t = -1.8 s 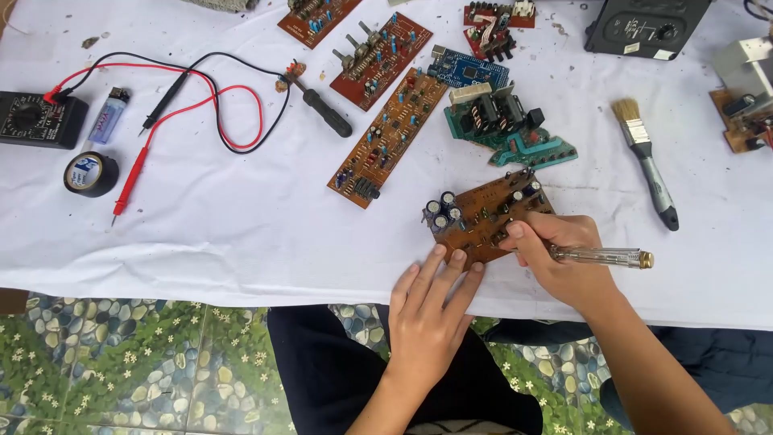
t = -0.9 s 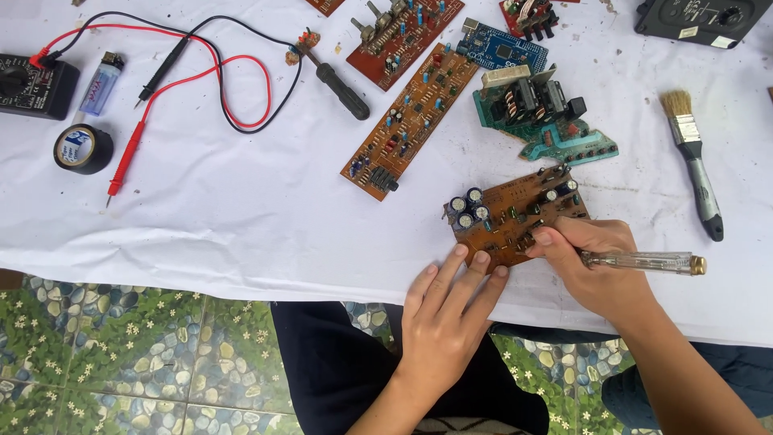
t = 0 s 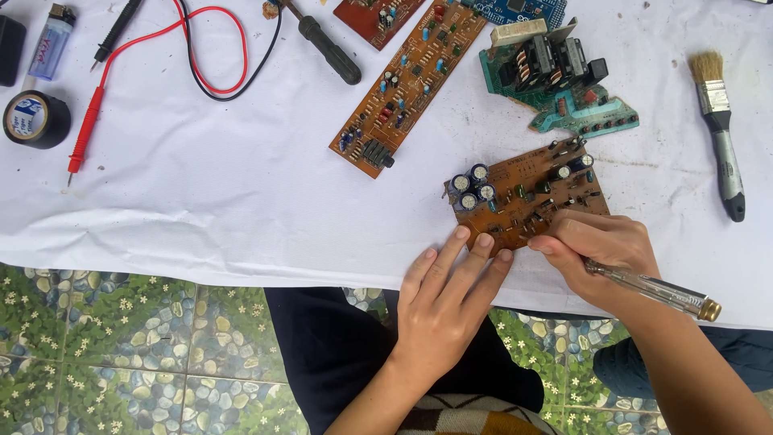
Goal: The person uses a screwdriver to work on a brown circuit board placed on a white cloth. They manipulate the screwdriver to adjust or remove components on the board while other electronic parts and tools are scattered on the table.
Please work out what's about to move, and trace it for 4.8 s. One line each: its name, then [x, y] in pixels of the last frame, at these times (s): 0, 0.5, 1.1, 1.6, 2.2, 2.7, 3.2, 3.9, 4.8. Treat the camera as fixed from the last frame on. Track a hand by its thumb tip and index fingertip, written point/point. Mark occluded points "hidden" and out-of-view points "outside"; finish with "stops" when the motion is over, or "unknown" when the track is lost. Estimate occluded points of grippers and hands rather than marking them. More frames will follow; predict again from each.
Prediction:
clear-handled tester screwdriver with brass cap: [624, 279] [627, 283] [623, 279] [633, 274] [613, 262] [679, 347] [622, 335] [623, 341] [645, 350]
left hand: [493, 264]/[511, 256] [492, 267]/[509, 258] [490, 263]/[507, 256] [488, 269]/[507, 260] [488, 302]/[514, 266] [508, 325]/[524, 305] [544, 374]/[516, 319] [544, 347]/[513, 299] [547, 349]/[518, 304]
right hand: [538, 239]/[557, 263] [543, 243]/[547, 256] [541, 237]/[540, 256] [551, 233]/[541, 250] [538, 227]/[565, 251] [615, 293]/[595, 304] [577, 304]/[570, 276] [568, 297]/[558, 292] [591, 298]/[571, 298]

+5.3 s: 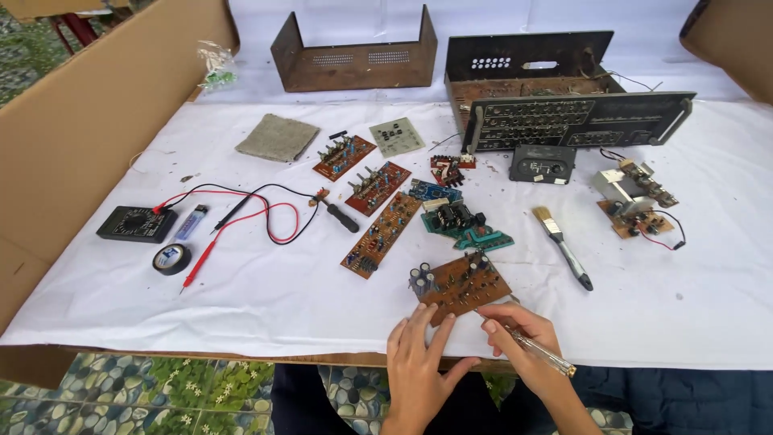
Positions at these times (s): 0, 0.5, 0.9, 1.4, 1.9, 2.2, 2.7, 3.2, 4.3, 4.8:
clear-handled tester screwdriver with brass cap: [525, 342] [532, 340] [533, 342] [540, 327] [528, 290] [518, 286] [504, 288] [506, 293] stops
left hand: [477, 354]/[453, 318] [477, 354]/[454, 316] [478, 352]/[452, 313] [477, 346]/[452, 307] [477, 337]/[452, 306] [471, 328]/[452, 304] [465, 322]/[450, 304] stops
right hand: [487, 322]/[477, 314] [502, 314]/[485, 311] [504, 317]/[487, 315] [512, 298]/[495, 300] [480, 269]/[488, 298] [474, 271]/[476, 300] [460, 275]/[485, 299] [462, 278]/[484, 301] [464, 277]/[472, 300] [463, 280]/[478, 302]

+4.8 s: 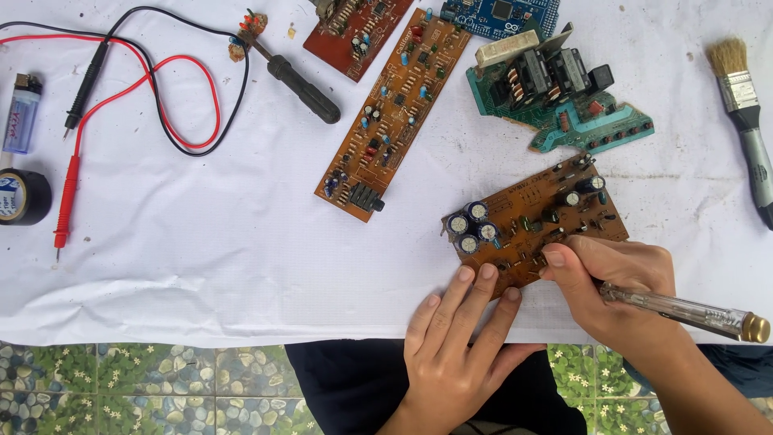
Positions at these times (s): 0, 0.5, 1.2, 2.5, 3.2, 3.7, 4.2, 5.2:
clear-handled tester screwdriver with brass cap: [652, 303] [656, 321] [643, 334] [585, 338] [578, 340] [578, 337] [580, 344] [581, 356]
left hand: [543, 340]/[515, 293] [545, 344]/[515, 295] [541, 339]/[515, 292] [534, 326]/[508, 283] [535, 322]/[508, 285] [533, 320]/[506, 282] [535, 322]/[508, 284] [537, 334]/[514, 286]
right hand: [550, 250]/[572, 289] [556, 263]/[582, 304] [547, 272]/[571, 300] [542, 309]/[544, 296] [537, 310]/[540, 295] [537, 298]/[540, 296] [539, 304]/[543, 303] [539, 312]/[547, 308]

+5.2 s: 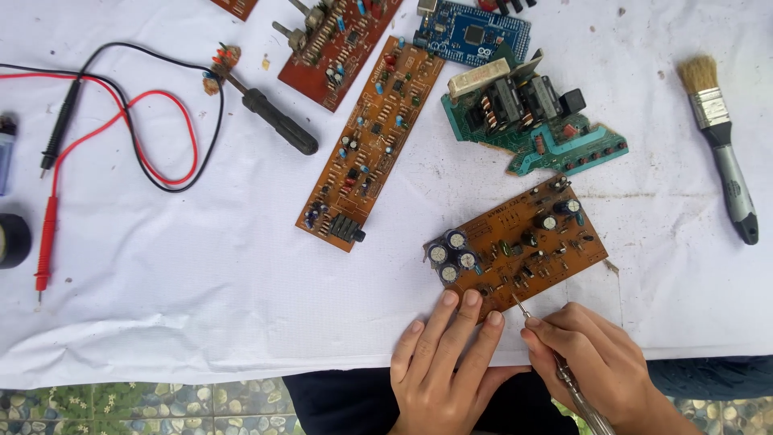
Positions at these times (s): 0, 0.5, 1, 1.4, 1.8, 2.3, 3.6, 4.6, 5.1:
clear-handled tester screwdriver with brass cap: [569, 381] [561, 353] [564, 372] [585, 395] [584, 391] [560, 367] [666, 361] [657, 339] [685, 296]
left hand: [524, 362]/[499, 313] [530, 381]/[504, 320] [528, 365]/[504, 311] [539, 381]/[505, 329] [538, 379]/[505, 327] [535, 397]/[505, 330] outside/[529, 398] [529, 372]/[508, 353] [503, 327]/[523, 321]
right hand: [527, 336]/[534, 332] [525, 326]/[536, 328] [527, 336]/[532, 334] [531, 343]/[541, 339] [534, 334]/[543, 337] [523, 332]/[531, 332] [664, 347]/[653, 334] [651, 346]/[647, 323] [746, 293]/[654, 272]

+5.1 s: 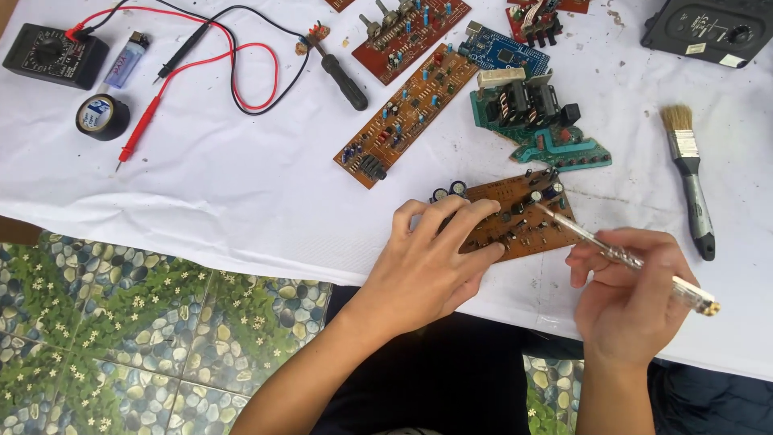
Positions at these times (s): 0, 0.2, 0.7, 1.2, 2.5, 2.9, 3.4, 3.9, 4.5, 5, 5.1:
clear-handled tester screwdriver with brass cap: [626, 257] [610, 288] [567, 315] [563, 316] [538, 313] [541, 316] [530, 319] [520, 320] [567, 314] [568, 304] [566, 303]
left hand: [477, 261]/[493, 250] [487, 259]/[484, 260] [482, 253]/[466, 259] [470, 247]/[464, 258] [457, 245]/[456, 260] [460, 251]/[459, 263] [457, 250]/[458, 263] [459, 249]/[458, 263] [471, 254]/[460, 263] [465, 251]/[462, 261] [465, 253]/[463, 261]
right hand: [666, 249]/[607, 243] [592, 251]/[562, 251] [521, 267]/[518, 278] [527, 250]/[529, 285] [521, 254]/[520, 281] [519, 254]/[521, 283] [512, 260]/[513, 282] [501, 267]/[508, 286] [528, 259]/[534, 279] [521, 257]/[526, 275] [520, 258]/[527, 276]

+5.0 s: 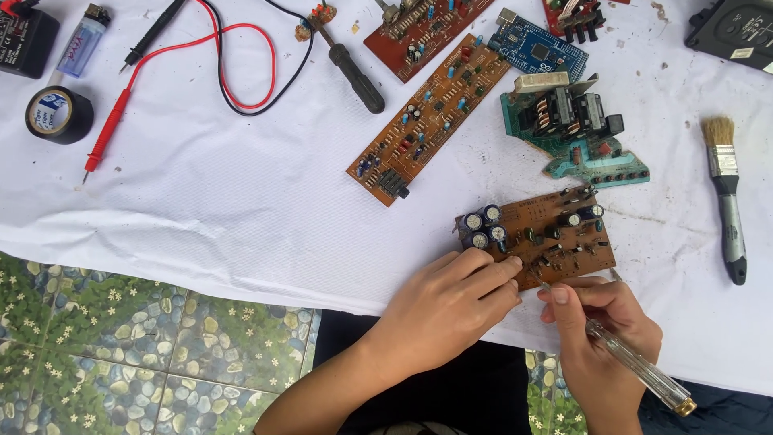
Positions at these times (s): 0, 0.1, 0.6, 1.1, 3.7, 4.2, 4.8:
clear-handled tester screwdriver with brass cap: [611, 343] [609, 343] [607, 347] [609, 344] hidden hidden [589, 328]
left hand: [503, 286]/[499, 297] [503, 288]/[500, 297] [499, 287]/[500, 295] [494, 285]/[498, 294] [514, 309]/[530, 290] [521, 318]/[533, 299] [525, 313]/[512, 306]

